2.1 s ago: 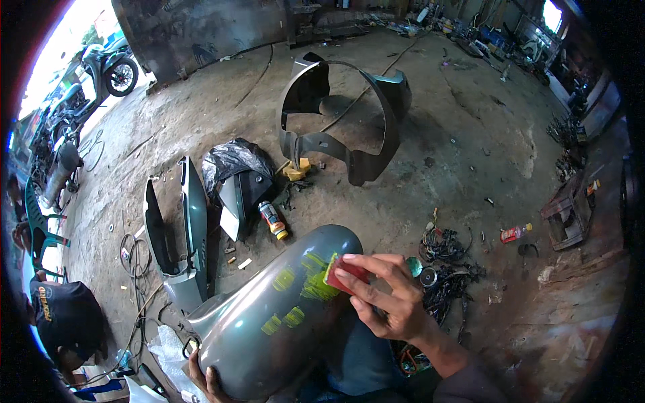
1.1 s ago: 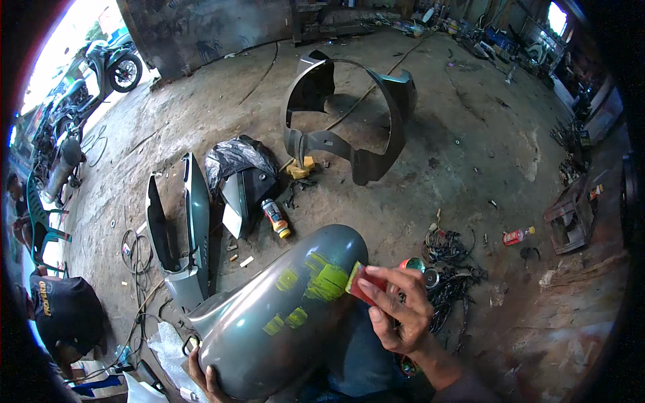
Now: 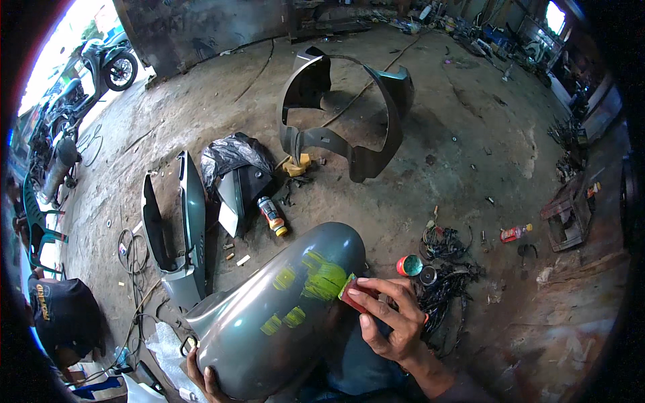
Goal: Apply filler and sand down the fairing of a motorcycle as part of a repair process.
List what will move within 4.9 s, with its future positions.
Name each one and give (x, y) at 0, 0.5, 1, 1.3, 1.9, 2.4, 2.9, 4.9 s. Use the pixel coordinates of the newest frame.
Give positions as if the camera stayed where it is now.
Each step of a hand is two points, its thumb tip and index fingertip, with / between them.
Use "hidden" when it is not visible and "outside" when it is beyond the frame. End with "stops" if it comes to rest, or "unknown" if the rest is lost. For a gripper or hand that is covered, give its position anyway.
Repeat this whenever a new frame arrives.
red plastic filler spreader: (357, 294) (332, 282) (348, 293) (350, 295) (366, 289) (378, 277) (369, 282) (397, 273)
left hand: (262, 385)/(206, 362) (255, 382)/(206, 363) (260, 385)/(206, 363) (262, 386)/(205, 364) (257, 384)/(205, 364) (258, 387)/(200, 363) (257, 390)/(195, 361) (252, 388)/(192, 338)
right hand: (362, 315)/(353, 292) (345, 304)/(324, 286) (351, 317)/(340, 296) (352, 320)/(343, 298) (373, 312)/(361, 290) (385, 299)/(373, 276) (374, 301)/(363, 279) (401, 289)/(394, 268)

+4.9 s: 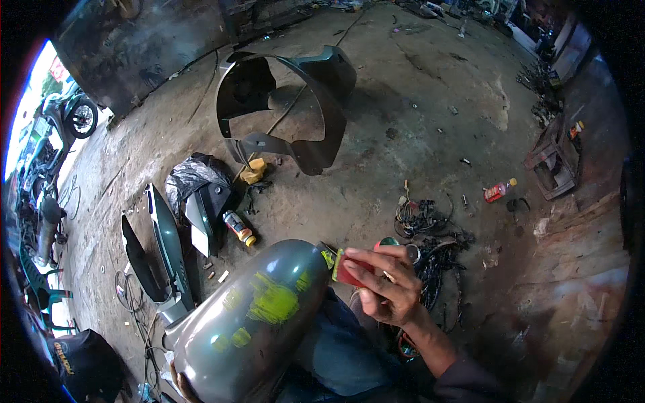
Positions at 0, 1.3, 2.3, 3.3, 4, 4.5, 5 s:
grey motorcycle fender with green filler patches: (247, 322) (253, 325) (259, 321) (261, 324) (258, 326) (244, 340) (243, 333)
red plastic filler spreader: (352, 269) (366, 282) (361, 286) hidden hidden hidden hidden
left hand: (253, 398)/(187, 360) outside/(173, 361) (226, 397)/(165, 340) (198, 382)/(173, 324) (203, 390)/(172, 334) outside/(177, 349) outside/(153, 363)
right hand: (360, 285)/(346, 265) (369, 296)/(356, 283) (371, 297)/(358, 286) (491, 265)/(491, 256) (512, 314)/(521, 304) (515, 283)/(516, 279) (477, 239)/(477, 239)

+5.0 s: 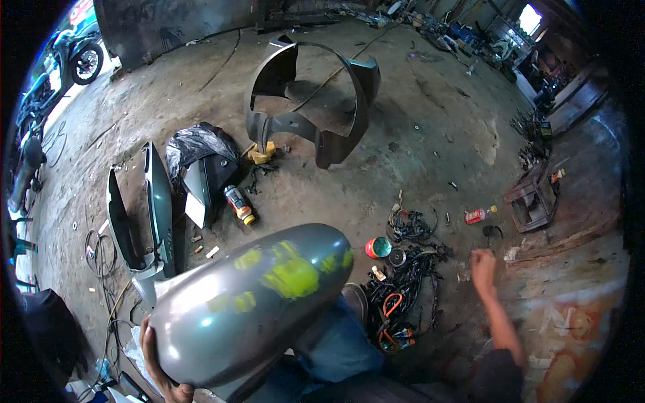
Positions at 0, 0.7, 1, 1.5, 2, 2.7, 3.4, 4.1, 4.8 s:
grey motorcycle fender with green filler patches: (247, 307) (240, 308) (237, 308) (233, 308) (235, 309) (239, 310) (241, 309) (244, 308) (246, 307)
red plastic filler spreader: hidden (327, 256) (329, 257) (338, 257) (356, 257) (336, 273) (332, 263) (344, 259) (343, 253)
right hand: (464, 255)/(463, 255) (327, 264)/(324, 253) (326, 264)/(323, 254) (326, 265)/(325, 259) (372, 256)/(369, 244) (348, 289)/(337, 269) (346, 275)/(339, 260) (354, 270)/(347, 255) (356, 263)/(347, 248)

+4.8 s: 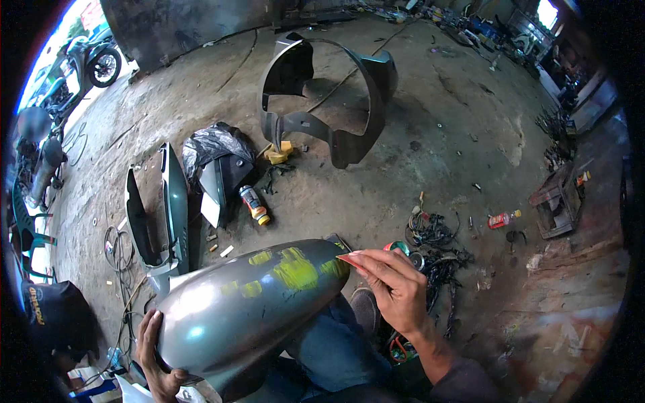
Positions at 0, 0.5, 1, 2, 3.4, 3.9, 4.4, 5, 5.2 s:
grey motorcycle fender with green filler patches: (248, 310) (247, 309) (247, 313) (244, 316) (240, 326) (240, 320) (245, 319) stops
red plastic filler spreader: (349, 260) (349, 289) (338, 296) (364, 265) (243, 306) (270, 320) (236, 305) (254, 290) (250, 291)
left hand: (181, 365)/(151, 315) (189, 370)/(160, 313) (202, 374)/(166, 313) (168, 342)/(161, 303) (192, 305)/(204, 308) stops
right hand: (363, 271)/(353, 254) (360, 300)/(353, 285) (351, 304)/(342, 289) (370, 271)/(364, 258) (268, 312)/(233, 299) (307, 328)/(259, 324) (263, 311)/(232, 302) (281, 296)/(247, 284) (275, 297)/(244, 286)

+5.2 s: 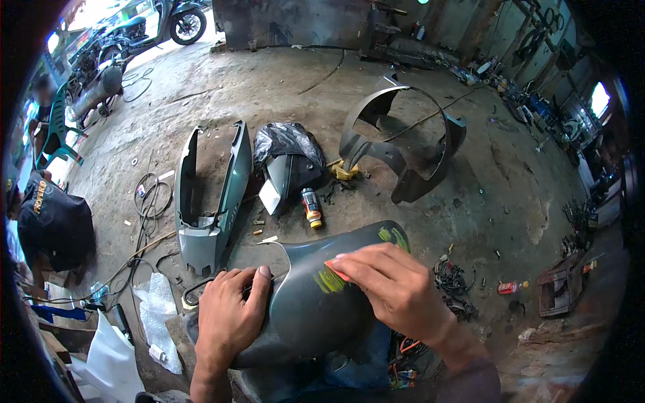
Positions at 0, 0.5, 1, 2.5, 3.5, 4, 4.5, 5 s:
red plastic filler spreader: (339, 269) (332, 273) (347, 300) (325, 286) (391, 299) (358, 302) (341, 307) (329, 302)
left hand: (263, 271)/(260, 281) (266, 272)/(262, 281) (267, 270)/(262, 279) (265, 275)/(262, 282) (264, 283)/(262, 285) (255, 305)/(249, 296) (259, 311)/(255, 298) (256, 311)/(253, 298)
right hand: (356, 280)/(338, 263) (353, 286)/(335, 265) (363, 314)/(344, 299) (340, 307)/(323, 290) (394, 313)/(390, 299) (369, 317)/(360, 298) (354, 326)/(339, 310) (344, 323)/(328, 309)

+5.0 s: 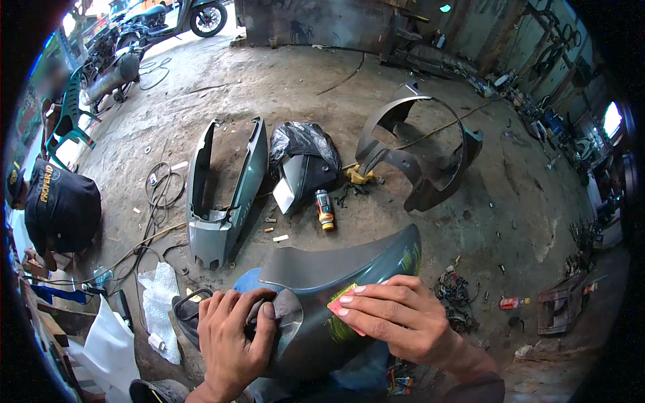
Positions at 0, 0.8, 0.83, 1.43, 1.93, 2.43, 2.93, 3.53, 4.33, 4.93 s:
grey motorcycle fender with green filler patches: (321, 305) (322, 300) (323, 299) (332, 308) (342, 315) (342, 314) (341, 313) (340, 313) (287, 299) (260, 301)
red plastic filler spreader: (345, 306) (361, 303) (356, 301) (440, 286) (479, 281) (479, 281) (476, 281) (472, 278) (489, 278) (475, 284)
left hand: (269, 311)/(266, 297) (267, 308)/(267, 295) (267, 308)/(267, 296) (272, 329)/(256, 316) (271, 349)/(254, 330) (270, 349)/(255, 325) (267, 345)/(256, 326) (265, 340)/(251, 330) (185, 280)/(195, 283) (157, 283)/(174, 282)
right hand: (357, 327)/(344, 313) (369, 320)/(356, 306) (367, 319)/(354, 304) (447, 302)/(445, 293) (484, 286)/(479, 278) (484, 288)/(479, 276) (480, 287)/(476, 276) (480, 286)/(474, 272) (495, 288)/(490, 271) (482, 293)/(478, 278)

